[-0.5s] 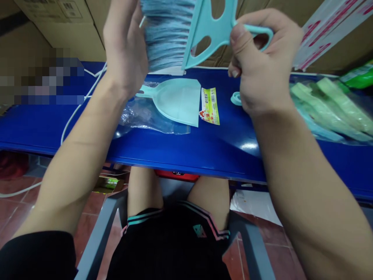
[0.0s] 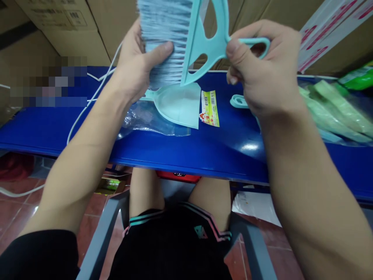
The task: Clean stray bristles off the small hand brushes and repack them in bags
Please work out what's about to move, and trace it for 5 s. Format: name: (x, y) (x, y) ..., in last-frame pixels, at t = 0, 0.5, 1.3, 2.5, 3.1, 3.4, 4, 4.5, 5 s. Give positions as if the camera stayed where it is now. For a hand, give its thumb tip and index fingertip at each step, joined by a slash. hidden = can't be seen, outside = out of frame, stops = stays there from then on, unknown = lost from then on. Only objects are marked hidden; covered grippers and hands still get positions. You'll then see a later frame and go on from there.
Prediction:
light blue hand brush: (192, 37) (167, 20) (165, 13) (184, 35) (183, 37) (182, 37) (182, 40) (190, 33) (189, 36)
left hand: (176, 50)/(172, 19) (152, 28)/(139, 10) (156, 22)/(144, 21) (133, 8)/(166, 22) (167, 35)/(165, 35) (157, 24)/(164, 45) (158, 30)/(165, 41) (164, 33)/(174, 39) (164, 37)/(177, 45)
right hand: (215, 45)/(218, 48) (166, 207)/(168, 196) unknown

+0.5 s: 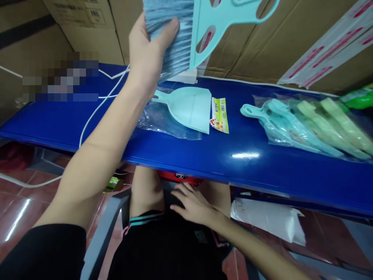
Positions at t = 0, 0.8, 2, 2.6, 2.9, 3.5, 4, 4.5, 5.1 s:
light blue hand brush: (197, 27) (193, 20) (206, 42) (207, 43) (206, 43) (205, 46) (215, 40) (213, 43) (213, 44)
left hand: (184, 33)/(170, 15) (183, 27)/(170, 25) (166, 12)/(197, 28) (194, 40)/(192, 41) (184, 29)/(189, 49) (185, 34)/(191, 46) (192, 39)/(201, 45) (189, 42)/(201, 51) (195, 50)/(196, 51)

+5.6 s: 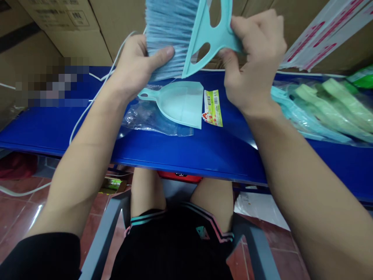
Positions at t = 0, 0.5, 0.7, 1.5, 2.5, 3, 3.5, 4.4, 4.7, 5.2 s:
light blue hand brush: (194, 31) (193, 33) (192, 33) (206, 20) (190, 28) (182, 35) (181, 34) (198, 17) (193, 21) (193, 20)
left hand: (180, 53)/(178, 50) (174, 58)/(178, 48) (175, 59)/(178, 50) (181, 53)/(170, 59) (174, 19)/(184, 47) unknown
right hand: (220, 51)/(221, 28) (217, 56)/(219, 29) (218, 55)/(218, 29) (239, 35)/(238, 10) (213, 51)/(212, 32) (198, 73)/(205, 57) (197, 70)/(208, 60) (217, 47)/(226, 44) (211, 55)/(220, 49) (207, 56)/(218, 51)

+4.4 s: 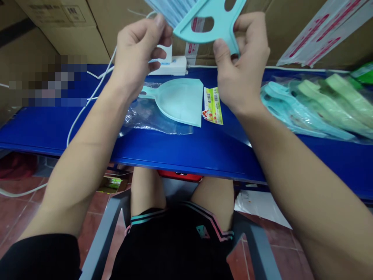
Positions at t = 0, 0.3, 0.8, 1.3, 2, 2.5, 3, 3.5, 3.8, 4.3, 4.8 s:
light blue hand brush: (197, 9) (192, 14) (191, 13) (192, 14) (192, 17) (193, 15) (201, 9) (205, 7) (203, 8) (200, 11) (199, 10)
left hand: (162, 14)/(171, 41) (163, 23)/(159, 45) (161, 21)/(154, 46) (162, 27)/(154, 47) (161, 27)/(152, 47) (153, 20)/(150, 40) (147, 26)/(146, 35) (152, 26)/(153, 34) (149, 20)/(150, 41) (141, 9)/(150, 41) (153, 15)/(155, 39)
right hand: (217, 41)/(226, 39) (210, 50)/(220, 44) (207, 51)/(218, 46) (208, 53)/(218, 46) (210, 52)/(222, 43) (213, 49)/(223, 42) (221, 33)/(229, 36) (231, 24)/(238, 32) (226, 30)/(233, 35) (222, 33)/(230, 35) (222, 36)/(233, 32)

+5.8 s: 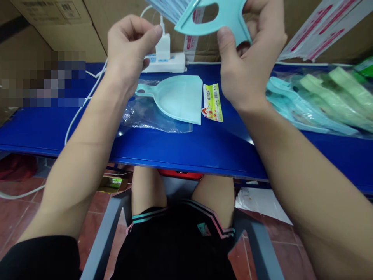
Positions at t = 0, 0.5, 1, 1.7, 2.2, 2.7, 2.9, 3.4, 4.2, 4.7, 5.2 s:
left hand: (161, 30)/(152, 38) (163, 39)/(154, 47) (161, 43)/(147, 44) (160, 42)/(146, 43) (160, 42)/(145, 44) (159, 39)/(144, 41) (158, 37)/(144, 37) (157, 33)/(148, 29) (157, 15)/(157, 22) (155, 12)/(155, 19) (153, 11)/(155, 13)
right hand: (220, 32)/(229, 31) (218, 29)/(230, 28) (219, 30)/(227, 30) (218, 33)/(226, 32) (216, 35)/(226, 33) (216, 33)/(227, 29) (217, 34)/(226, 31) (218, 35)/(226, 34) (215, 36)/(228, 35) (218, 31)/(228, 27) (215, 39)/(226, 32)

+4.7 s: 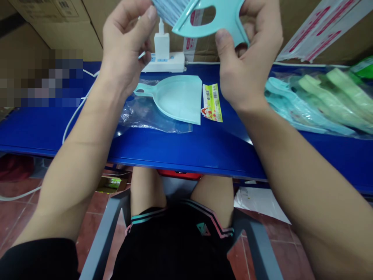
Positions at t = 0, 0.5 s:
right hand: (217, 31)/(228, 27) (215, 39)/(225, 32)

